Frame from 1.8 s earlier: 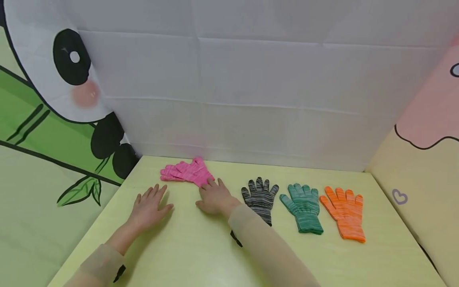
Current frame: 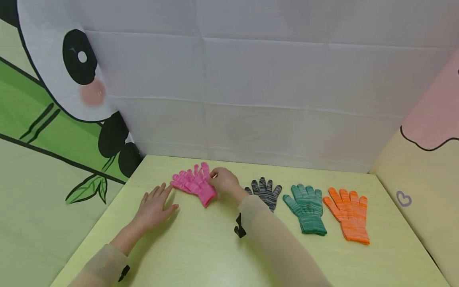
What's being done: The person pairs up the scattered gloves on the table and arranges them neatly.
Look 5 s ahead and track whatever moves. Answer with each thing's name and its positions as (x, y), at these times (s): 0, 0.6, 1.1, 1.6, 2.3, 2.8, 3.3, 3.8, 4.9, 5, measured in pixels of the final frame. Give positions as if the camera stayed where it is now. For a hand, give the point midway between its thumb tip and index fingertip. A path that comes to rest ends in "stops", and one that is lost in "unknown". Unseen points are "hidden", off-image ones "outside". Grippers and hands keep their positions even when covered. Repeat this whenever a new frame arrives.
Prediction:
pink knit glove: (203, 185) (211, 165) (233, 167) (248, 185) (284, 227) (288, 256) (288, 258) stops
right hand: (203, 179) (214, 166) (237, 164) (251, 178) (289, 220) (294, 251) (295, 245) (283, 266) (296, 266) (296, 267)

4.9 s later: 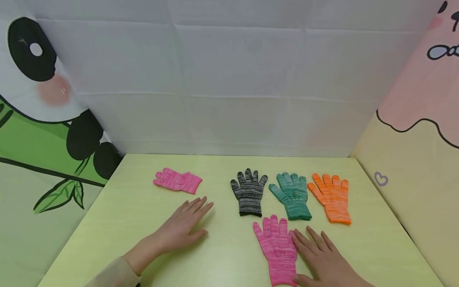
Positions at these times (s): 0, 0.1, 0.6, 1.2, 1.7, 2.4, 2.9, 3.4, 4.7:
pink knit glove: (178, 181) (178, 181) (178, 181) (179, 179) (178, 180) (179, 179) (177, 179) (177, 182) (205, 191)
left hand: (204, 215) (201, 212) (175, 183) (179, 182) (178, 183) (169, 177) (162, 182) (164, 175) (189, 187)

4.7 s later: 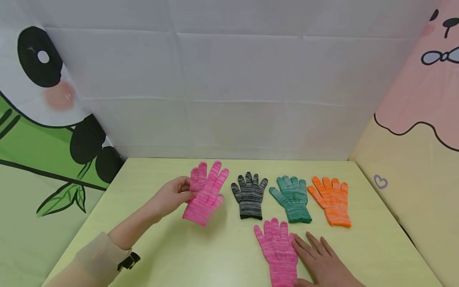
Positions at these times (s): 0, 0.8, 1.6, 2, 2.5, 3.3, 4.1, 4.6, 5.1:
pink knit glove: (206, 194) (212, 236) (212, 243) (212, 243) (211, 245) (210, 245) (208, 246) (205, 248) (204, 248)
left hand: (191, 190) (197, 233) (211, 247) (213, 256) (204, 244) (202, 243) (187, 247) (188, 239) (190, 235)

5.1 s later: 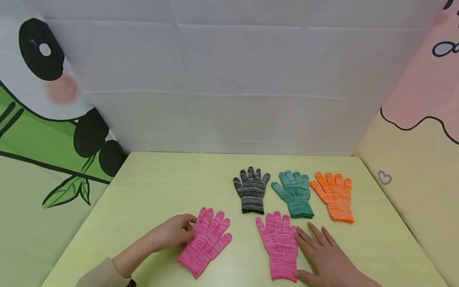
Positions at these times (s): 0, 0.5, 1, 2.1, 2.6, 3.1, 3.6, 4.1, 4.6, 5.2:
pink knit glove: (205, 242) (208, 244) (216, 225) (254, 199) (276, 216) (281, 234) (282, 239) (282, 242) (283, 245) (283, 246)
left hand: (192, 229) (195, 232) (201, 214) (233, 194) (254, 208) (262, 225) (265, 230) (265, 234) (259, 233) (265, 259)

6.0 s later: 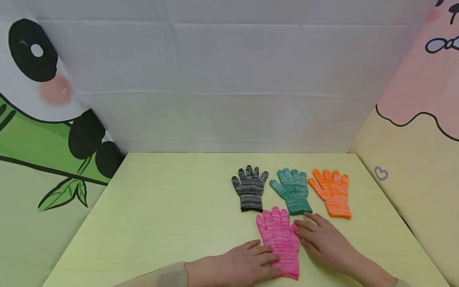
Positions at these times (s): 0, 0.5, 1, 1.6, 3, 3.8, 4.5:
right hand: (288, 234) (288, 234) (287, 215) (280, 210) (269, 208) (269, 209) (280, 209)

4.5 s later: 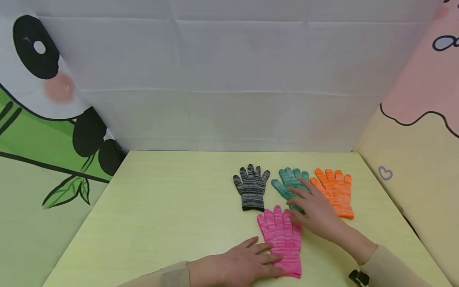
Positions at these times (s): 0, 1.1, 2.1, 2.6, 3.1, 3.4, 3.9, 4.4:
right hand: (282, 209) (285, 258) unknown

